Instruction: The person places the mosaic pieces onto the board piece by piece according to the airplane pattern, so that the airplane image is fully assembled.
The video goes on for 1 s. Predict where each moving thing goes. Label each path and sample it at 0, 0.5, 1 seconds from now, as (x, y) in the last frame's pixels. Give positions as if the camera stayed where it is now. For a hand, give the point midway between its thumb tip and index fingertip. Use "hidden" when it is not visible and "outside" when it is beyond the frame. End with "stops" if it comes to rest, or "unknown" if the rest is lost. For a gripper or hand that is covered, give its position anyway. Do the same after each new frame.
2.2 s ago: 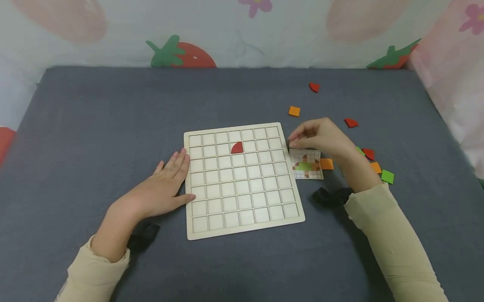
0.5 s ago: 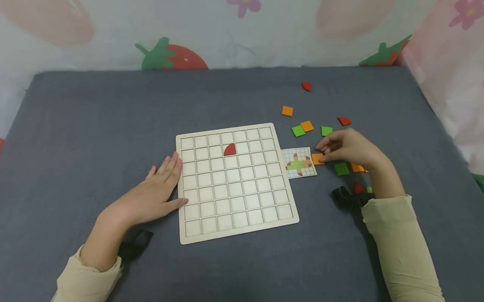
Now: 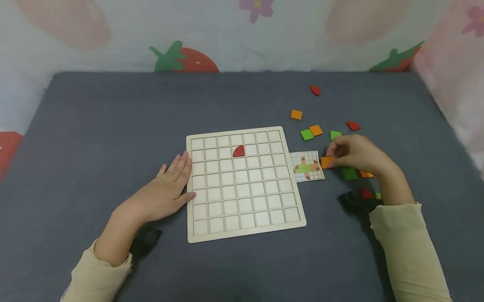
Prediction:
orange square tile: (327, 162) (320, 155) hidden

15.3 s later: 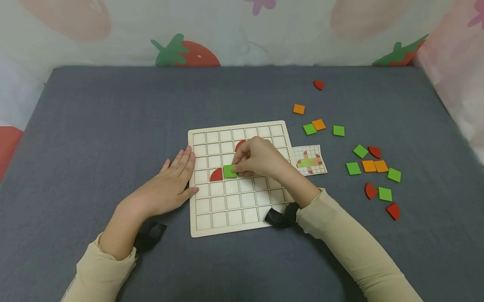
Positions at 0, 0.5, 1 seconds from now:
right hand: (231, 168) (231, 169) (242, 165)

